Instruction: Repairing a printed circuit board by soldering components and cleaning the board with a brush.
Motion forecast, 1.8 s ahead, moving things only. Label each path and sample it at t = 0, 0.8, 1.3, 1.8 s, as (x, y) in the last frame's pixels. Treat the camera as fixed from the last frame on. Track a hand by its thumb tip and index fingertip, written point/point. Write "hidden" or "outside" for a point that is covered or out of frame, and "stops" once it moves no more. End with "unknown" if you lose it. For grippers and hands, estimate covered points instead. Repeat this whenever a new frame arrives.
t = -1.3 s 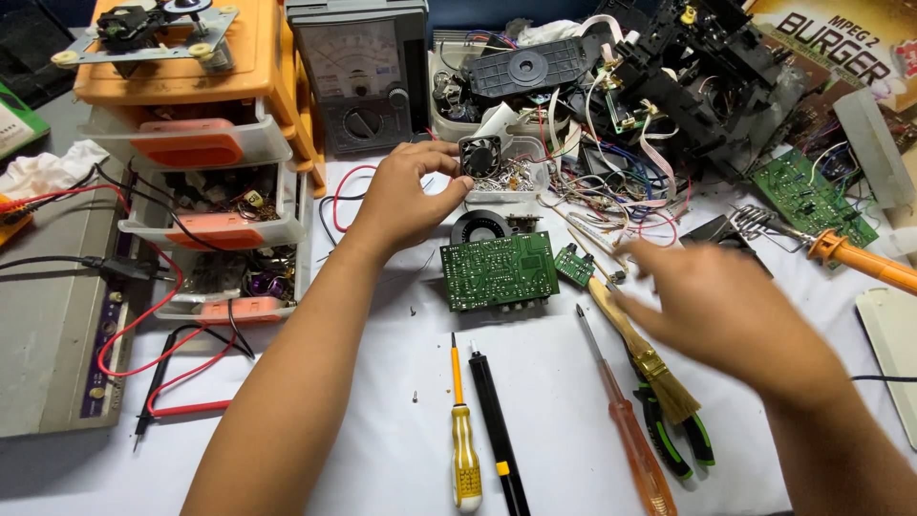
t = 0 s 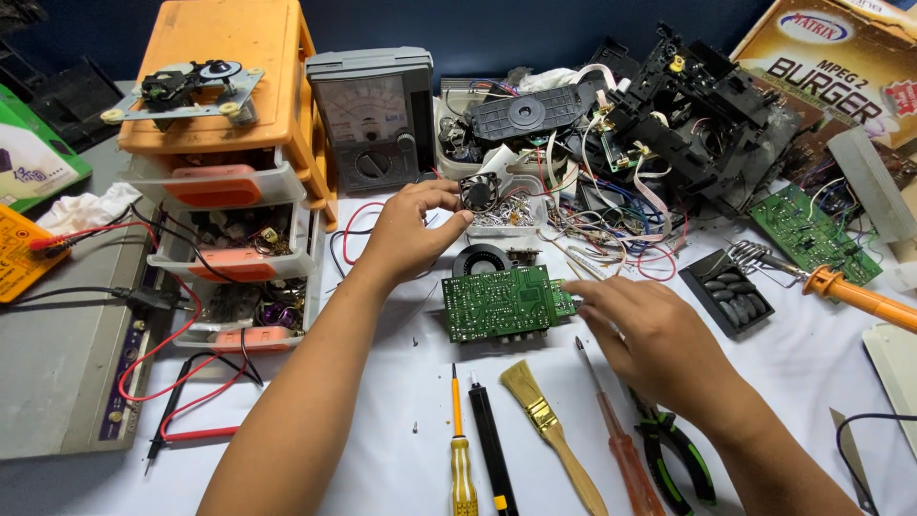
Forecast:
small black cooling fan: (479, 191) (505, 184) (512, 123) (529, 90)
wooden-handled paintbrush: (552, 433) (628, 250) (563, 109) (559, 85)
left hand: (465, 216)/(462, 217) (474, 184)/(470, 190) (490, 129)/(494, 116) (526, 91)/(525, 43)
right hand: (583, 311)/(564, 293) (660, 282)/(617, 246) (533, 131)/(533, 114) (534, 111)/(529, 97)

